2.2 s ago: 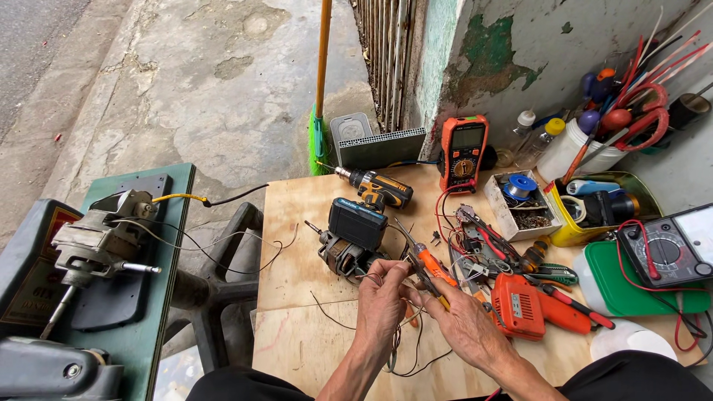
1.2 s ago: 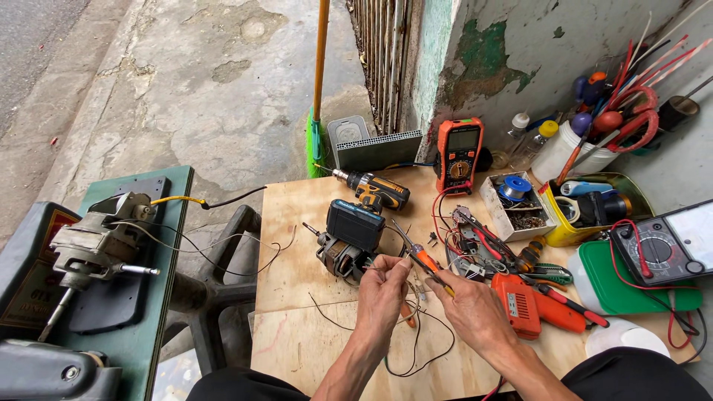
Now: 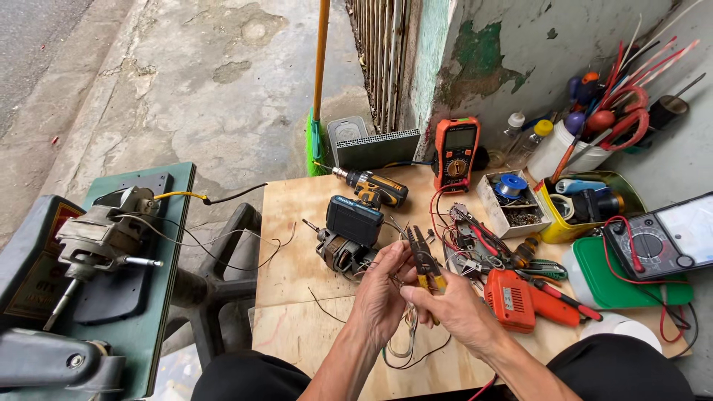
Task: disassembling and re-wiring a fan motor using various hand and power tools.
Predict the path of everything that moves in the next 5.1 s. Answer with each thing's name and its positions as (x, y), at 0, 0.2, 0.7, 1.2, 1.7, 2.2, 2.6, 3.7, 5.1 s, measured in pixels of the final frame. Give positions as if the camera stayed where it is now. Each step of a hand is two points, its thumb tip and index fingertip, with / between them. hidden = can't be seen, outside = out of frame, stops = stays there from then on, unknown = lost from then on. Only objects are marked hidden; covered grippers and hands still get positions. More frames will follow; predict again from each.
yellow-handled wire stripper: (426, 263) (427, 258) (441, 251) (423, 267) (444, 238) (440, 245) (425, 264) (420, 271) (417, 271)
white sleeved cable with colored leads: (409, 317) (408, 314) (413, 306) (393, 294) (412, 290) (410, 288) (393, 292) stops
left hand: (399, 246)/(401, 246) (401, 246)/(412, 245) (396, 250)/(398, 245) (390, 245)/(396, 245) (422, 270)/(420, 276) (415, 261)/(413, 267) (393, 250)/(394, 249) (393, 253)/(389, 260) (394, 252)/(391, 258)
right hand: (405, 286)/(405, 283) (404, 289)/(408, 283) (415, 280)/(418, 269) (415, 281)/(416, 283) (420, 259)/(418, 251) (427, 257)/(425, 248) (419, 272)/(422, 263) (412, 281)/(424, 265) (406, 277)/(418, 300)

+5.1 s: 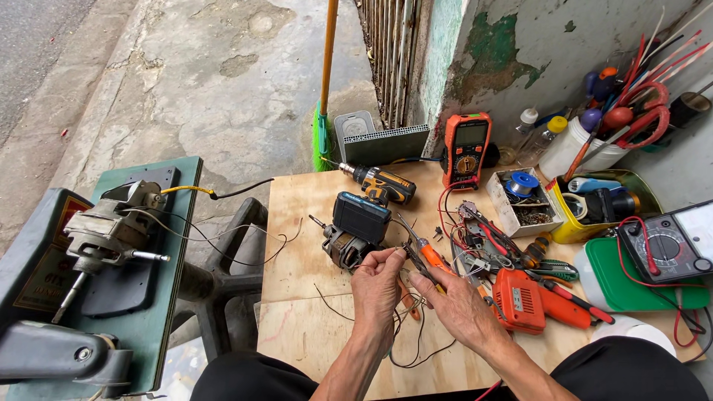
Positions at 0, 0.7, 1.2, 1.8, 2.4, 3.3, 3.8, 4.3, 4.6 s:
yellow-handled wire stripper: (424, 271) (426, 273) (431, 270) (472, 233) (424, 233) (430, 208) (443, 213) (431, 232) (426, 234)
white sleeved cable with colored leads: (400, 297) (400, 298) (401, 299) (400, 300) (406, 288) (404, 270) (386, 281) stops
left hand: (401, 251)/(398, 257) (401, 253)/(399, 259) (403, 252)/(402, 260) (399, 252)/(401, 259) (416, 248)/(422, 244) (421, 230)/(421, 235) (399, 221)/(404, 222) (397, 216)/(405, 213) (399, 218)/(406, 221)
right hand: (413, 277)/(425, 300) (418, 280)/(429, 251) (421, 277)/(425, 262) (457, 243)/(462, 265) (416, 247)/(411, 241) (423, 211)/(425, 213) (429, 216)/(432, 225) (424, 240)/(436, 238) (422, 247)/(436, 230)

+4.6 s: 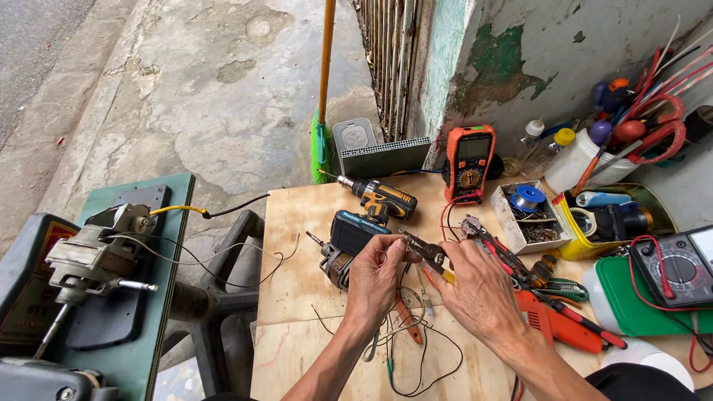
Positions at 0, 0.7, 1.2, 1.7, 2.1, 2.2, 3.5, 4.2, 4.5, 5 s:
yellow-handled wire stripper: (431, 255) (432, 258) (437, 260) (436, 259) (435, 260) (434, 258) (425, 252) (444, 231) (432, 258) (428, 259)
white sleeved cable with colored leads: (392, 306) (393, 308) (397, 309) (396, 309) (395, 309) (396, 308) (414, 296) (400, 299) (389, 312) (388, 312)
left hand: (402, 241)/(410, 244) (400, 243)/(406, 246) (403, 245)/(407, 245) (408, 246)/(410, 245) (404, 246)/(409, 251) (404, 244)/(409, 250) (410, 272)/(404, 237) (418, 257)/(421, 260) (398, 247)/(402, 247) (401, 250)/(406, 248)
right hand: (427, 270)/(441, 251) (423, 271)/(436, 251) (426, 269)/(441, 263) (424, 269)/(437, 284) (424, 269)/(439, 264) (424, 267)/(441, 263) (410, 272)/(413, 265) (428, 246)/(433, 263) (422, 268)/(438, 257) (420, 271)/(437, 258)

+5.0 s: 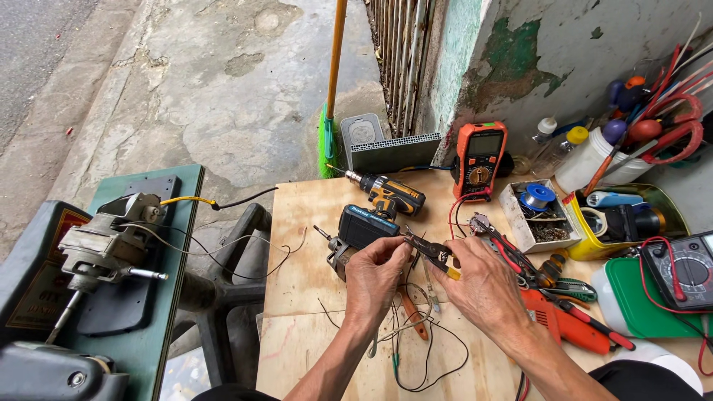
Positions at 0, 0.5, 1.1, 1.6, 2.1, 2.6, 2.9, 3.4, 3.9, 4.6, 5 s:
yellow-handled wire stripper: (436, 255) (435, 257) (436, 259) (441, 257) (468, 226) (428, 259) (465, 238) (474, 230) (473, 230) (430, 261) (425, 259)
white sleeved cable with colored leads: (394, 306) (394, 306) (395, 309) (396, 311) (385, 302) (389, 290) (418, 274) (423, 262) (425, 260) (392, 280) (388, 280)
left hand: (408, 245)/(414, 243) (404, 245)/(412, 242) (406, 249)/(409, 244) (408, 246)/(417, 244) (375, 230)/(389, 223) (366, 217)/(371, 207) (364, 226)/(358, 214) (415, 258)/(419, 255) (421, 254)/(412, 252) (396, 240)/(393, 244) (394, 242)/(387, 247)
right hand: (427, 267)/(444, 254) (428, 268)/(443, 257) (427, 269)/(441, 264) (435, 259)/(439, 265) (449, 240)/(455, 262) (397, 282)/(403, 274) (425, 258)/(434, 247) (441, 245)/(441, 236) (438, 250)/(442, 234) (424, 271)/(428, 253) (420, 272)/(427, 251)

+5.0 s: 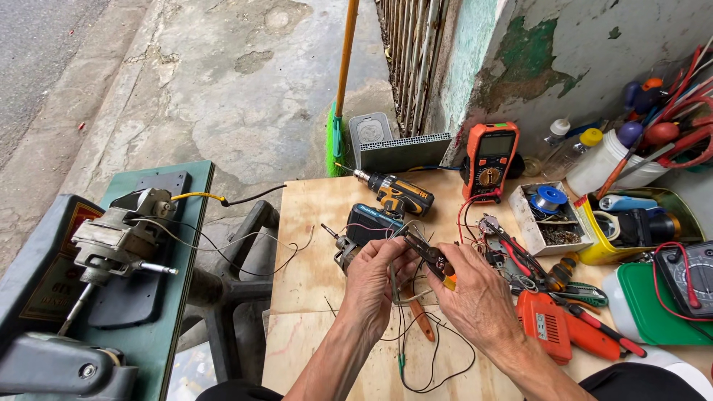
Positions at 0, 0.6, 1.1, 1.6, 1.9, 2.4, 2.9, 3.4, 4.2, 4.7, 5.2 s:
yellow-handled wire stripper: (433, 258) (434, 258) (433, 260) (432, 262) (433, 262) (436, 263) (441, 262) (541, 190) hidden hidden hidden
white sleeved cable with colored leads: (396, 278) (396, 280) (394, 283) (392, 284) (392, 285) (393, 284) (402, 277) (398, 274) (403, 271) (431, 260) (435, 252)
left hand: (403, 240)/(396, 245) (404, 242)/(392, 248) (404, 246)/(392, 253) (402, 247)/(392, 253) (403, 246)/(392, 254) (404, 244)/(396, 249) (406, 240)/(401, 249) (392, 244)/(392, 258) (398, 241)/(397, 246) (440, 274)/(429, 279) (434, 272)/(436, 263)
right hand: (428, 271)/(435, 250) (431, 272)/(440, 250) (433, 278)/(439, 253) (430, 279)/(437, 257) (428, 276)/(440, 262) (428, 273)/(442, 270) (429, 266)/(442, 272) (510, 204)/(512, 230) (439, 231)/(421, 267) (437, 246)/(438, 239) (467, 235)/(455, 238)

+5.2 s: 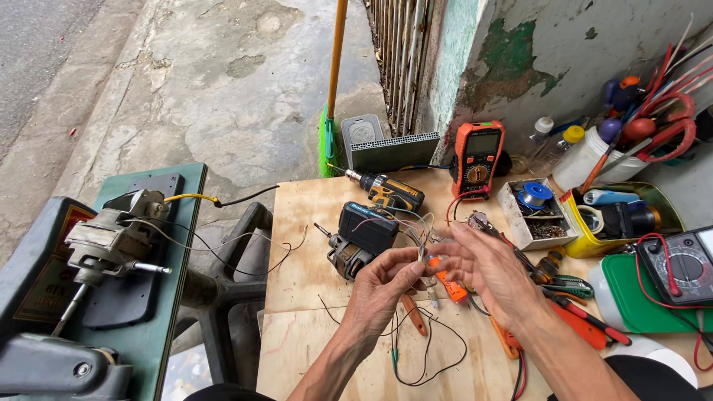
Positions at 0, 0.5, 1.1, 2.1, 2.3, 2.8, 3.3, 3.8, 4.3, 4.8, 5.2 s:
white sleeved cable with colored leads: (422, 245) (424, 242) (505, 213) (507, 233) (510, 233) (516, 232) (501, 239) (493, 234) (489, 235) (492, 234) (421, 221)
thin black wire with green sleeve: (426, 352) (426, 352) (426, 352) (426, 352) (426, 352) (426, 352) (426, 352) (426, 352) (422, 337) (383, 353) (383, 301)
left hand: (421, 265)/(423, 256) (430, 273)/(436, 271) (390, 271)/(396, 245) (318, 277)/(317, 267) (355, 298)/(348, 291) (354, 280)/(357, 280) (342, 278)/(345, 280) (365, 304)/(367, 305) (379, 300)/(385, 305) (373, 311)/(370, 316) (380, 291)/(380, 298)
right hand: (452, 228)/(442, 232) (428, 257)/(424, 254) (507, 208)/(507, 202) (510, 215)/(515, 216) (513, 215)/(518, 214) (524, 218)/(526, 219) (506, 226)/(512, 226) (494, 228)/(504, 231) (492, 227)/(502, 228) (496, 222)/(502, 225) (446, 257)/(438, 262)

